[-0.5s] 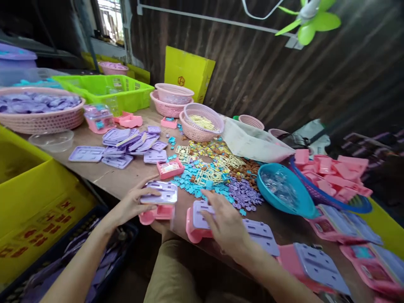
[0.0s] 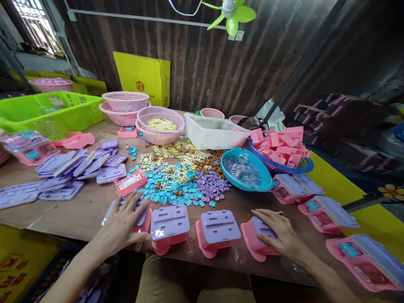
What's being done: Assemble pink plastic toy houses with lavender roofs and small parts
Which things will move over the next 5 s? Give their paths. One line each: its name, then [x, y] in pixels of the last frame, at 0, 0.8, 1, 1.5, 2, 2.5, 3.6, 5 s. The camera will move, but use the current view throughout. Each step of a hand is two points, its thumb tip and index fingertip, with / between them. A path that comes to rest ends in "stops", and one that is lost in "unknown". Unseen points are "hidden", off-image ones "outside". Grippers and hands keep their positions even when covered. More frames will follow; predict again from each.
pink toy house with lavender roof: [263, 236] [251, 222] [251, 222] [251, 222] [251, 222] [251, 222] [248, 217] [249, 215]
small brown plastic parts: hidden hidden hidden hidden hidden [206, 182] [242, 205] [242, 197]
left hand: [149, 234]/[151, 202] [156, 184]/[159, 183] [161, 187]/[164, 184] [167, 170]/[167, 171] [175, 167]/[172, 167] [212, 188]/[210, 183] [241, 221]/[241, 214] [246, 216]/[240, 207]
right hand: [257, 232]/[251, 212] [202, 195]/[197, 192] [179, 194]/[177, 190] [198, 169]/[194, 171] [202, 172]/[204, 168] [220, 179]/[215, 179] [269, 232]/[259, 228] [282, 222]/[275, 223]

